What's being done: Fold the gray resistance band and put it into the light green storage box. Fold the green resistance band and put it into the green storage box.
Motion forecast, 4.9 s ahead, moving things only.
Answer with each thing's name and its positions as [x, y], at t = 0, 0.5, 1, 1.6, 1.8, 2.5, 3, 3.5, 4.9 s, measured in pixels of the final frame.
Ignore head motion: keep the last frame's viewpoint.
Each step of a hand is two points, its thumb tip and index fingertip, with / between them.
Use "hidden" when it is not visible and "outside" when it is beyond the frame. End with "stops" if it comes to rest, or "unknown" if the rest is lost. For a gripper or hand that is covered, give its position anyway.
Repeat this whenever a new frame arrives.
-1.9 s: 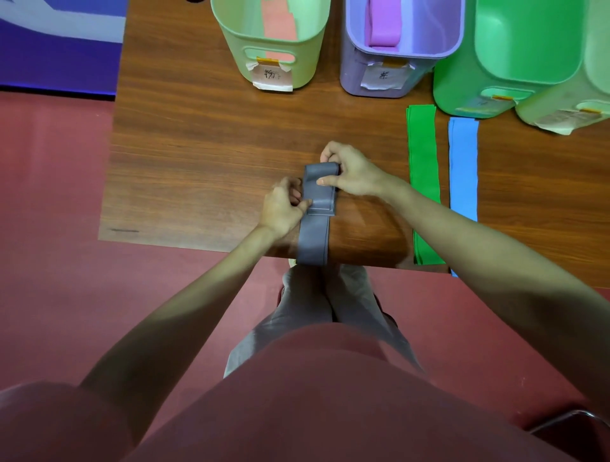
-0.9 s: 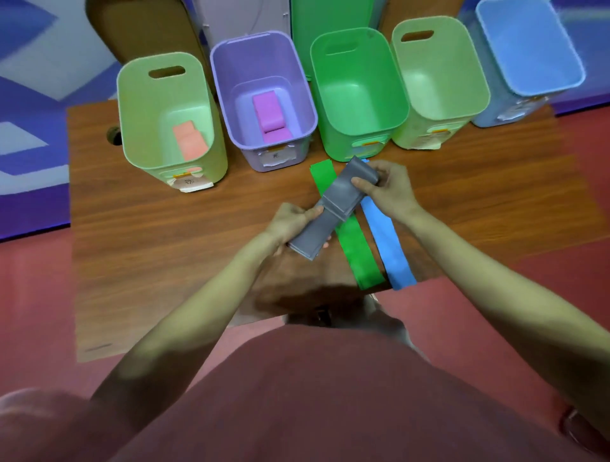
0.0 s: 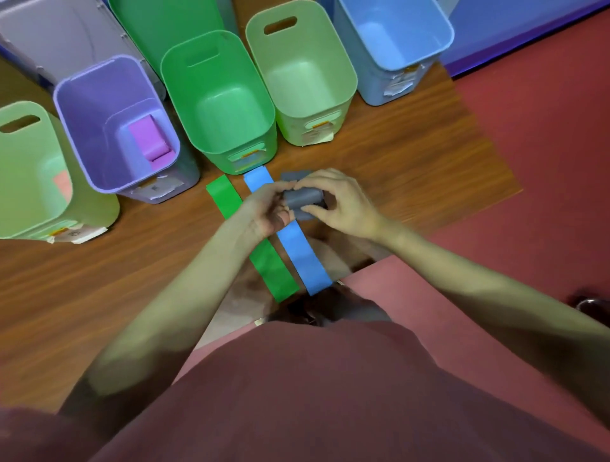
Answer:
gray resistance band: [303, 197] [309, 117] [299, 52] [301, 90] stops
green resistance band: [258, 248] [258, 248] [258, 248] [258, 248] [258, 248] [258, 248] [258, 248] [251, 235] [263, 254]
left hand: [297, 190]/[302, 188] [307, 118]/[312, 115] [294, 44]/[293, 51] [290, 86]/[284, 90] [292, 92]/[288, 95] [203, 127]/[200, 126] [211, 205]/[208, 196] [209, 196]/[207, 176] [241, 229]/[243, 224]
right hand: [305, 208]/[296, 185] [324, 119]/[323, 119] [306, 56]/[311, 51] [315, 90]/[315, 87] [313, 92]/[312, 88] [289, 90]/[283, 84] [262, 227]/[261, 219] [249, 231]/[247, 221] [275, 243]/[260, 232]

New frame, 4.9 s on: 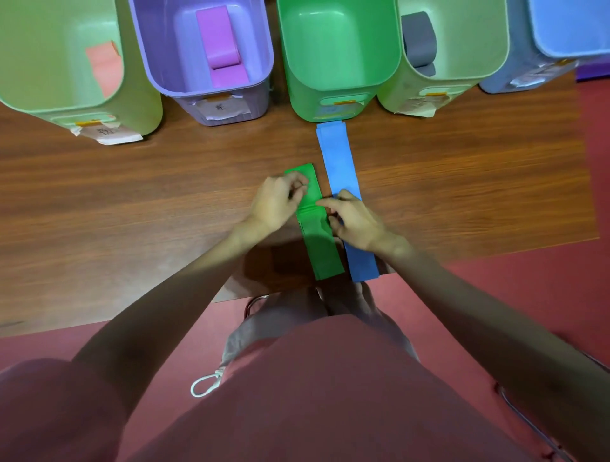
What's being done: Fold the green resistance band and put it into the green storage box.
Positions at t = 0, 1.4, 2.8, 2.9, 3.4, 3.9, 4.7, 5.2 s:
green resistance band: [315, 223] [317, 206] [318, 219] [319, 220] [319, 220] [323, 163] [334, 34] [324, 55]
left hand: [302, 188]/[305, 183] [316, 195]/[309, 176] [307, 192]/[300, 188] [309, 196]/[301, 191] [309, 204]/[308, 193] [310, 152]/[313, 138] [320, 19]/outside [308, 29]/[309, 23]
right hand: [335, 216]/[318, 198] [327, 185]/[323, 175] [325, 220]/[334, 198] [324, 220]/[334, 194] [326, 220]/[336, 191] [327, 179]/[329, 175] [346, 44]/[354, 48] [334, 58]/[334, 58]

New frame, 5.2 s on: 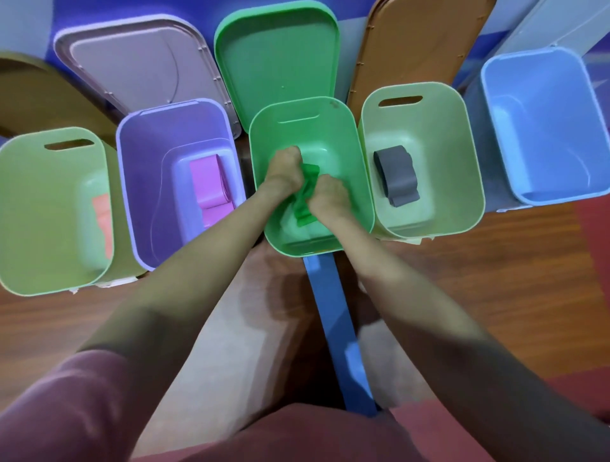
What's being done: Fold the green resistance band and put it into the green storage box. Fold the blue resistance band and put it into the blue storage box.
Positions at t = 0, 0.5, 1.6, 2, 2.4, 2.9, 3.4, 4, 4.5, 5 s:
blue resistance band: [338, 329] [338, 329] [335, 336] [338, 340] [337, 332] [338, 331] [345, 353] [346, 360] stops
left hand: [290, 172]/[293, 162] [277, 155]/[279, 148] unknown
right hand: [316, 196]/[317, 193] [309, 192]/[319, 181] [320, 337]/[349, 315] [336, 318]/[352, 305] [341, 309]/[348, 303] [340, 307]/[337, 294] [356, 304]/[338, 299] [346, 314]/[345, 308] [346, 319]/[347, 313] [349, 333]/[348, 325]

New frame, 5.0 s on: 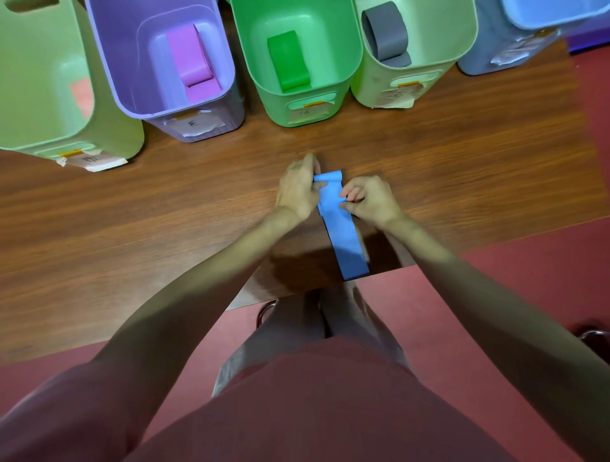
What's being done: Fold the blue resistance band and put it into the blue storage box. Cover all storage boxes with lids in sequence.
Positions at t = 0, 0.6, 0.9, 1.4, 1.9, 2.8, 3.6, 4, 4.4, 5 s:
blue resistance band: [340, 224] [342, 211] [341, 215] [337, 218] [346, 212] [517, 43] outside [500, 13] [507, 7] outside
left hand: [317, 182]/[314, 172] [331, 221]/[335, 213] [336, 218]/[316, 203] [328, 199]/[319, 191] [341, 205]/[335, 194] [481, 30]/[483, 7] outside outside outside outside
right hand: [344, 203]/[343, 196] [347, 197]/[348, 204] [350, 210]/[352, 217] [344, 216]/[351, 218] [348, 221]/[350, 197] [515, 55]/[517, 41] outside [507, 12]/[503, 16] outside/[519, 2] outside

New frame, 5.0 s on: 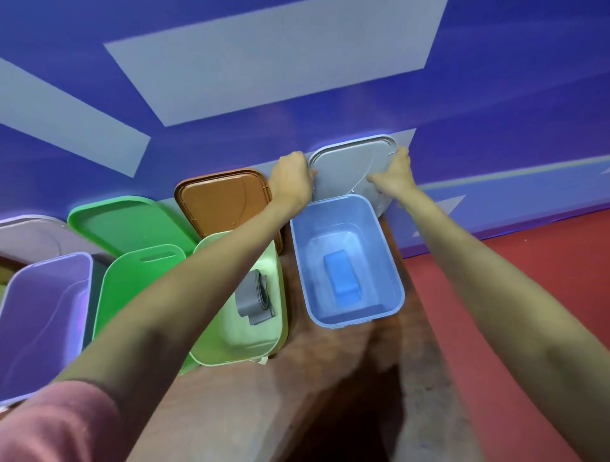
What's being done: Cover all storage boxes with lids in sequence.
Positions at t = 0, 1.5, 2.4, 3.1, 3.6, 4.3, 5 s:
light blue lid: [352, 173] [344, 261] stops
left hand: [309, 168]/[301, 172] [317, 316]/[314, 294] [324, 331]/[310, 319] [320, 291]/[300, 228] [317, 286]/[296, 215] [189, 221]/[174, 194] [163, 203]/[174, 199]
right hand: [369, 178]/[389, 159] [401, 284]/[394, 261] [402, 289]/[394, 265] [352, 229]/[356, 204] [352, 230]/[356, 205] [273, 214]/[274, 174] [235, 186]/[243, 178]

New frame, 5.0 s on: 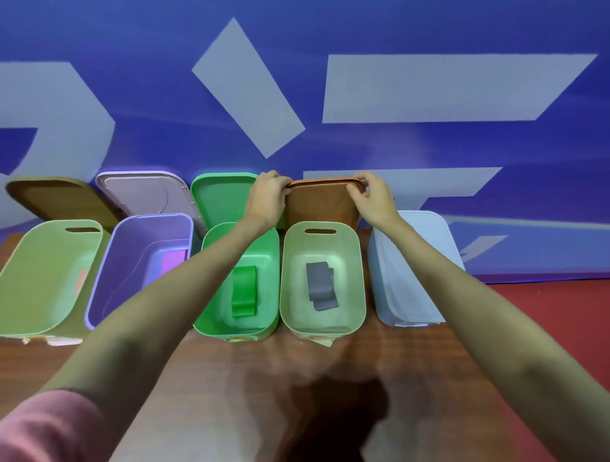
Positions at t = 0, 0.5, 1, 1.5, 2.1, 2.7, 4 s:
orange-brown lid: [323, 202] [325, 239] [328, 271] [332, 268] [335, 271] [327, 268] [328, 269]
left hand: [285, 185]/[290, 183] [285, 260]/[295, 252] [288, 331]/[281, 322] [294, 314]/[297, 323] [297, 311]/[292, 304] [290, 311]/[281, 300] [290, 308]/[293, 320]
right hand: [349, 183]/[353, 178] [372, 246]/[371, 253] [363, 309]/[372, 293] [376, 297]/[377, 295] [380, 297]/[373, 300] [370, 300]/[375, 294] [376, 303]/[374, 299]

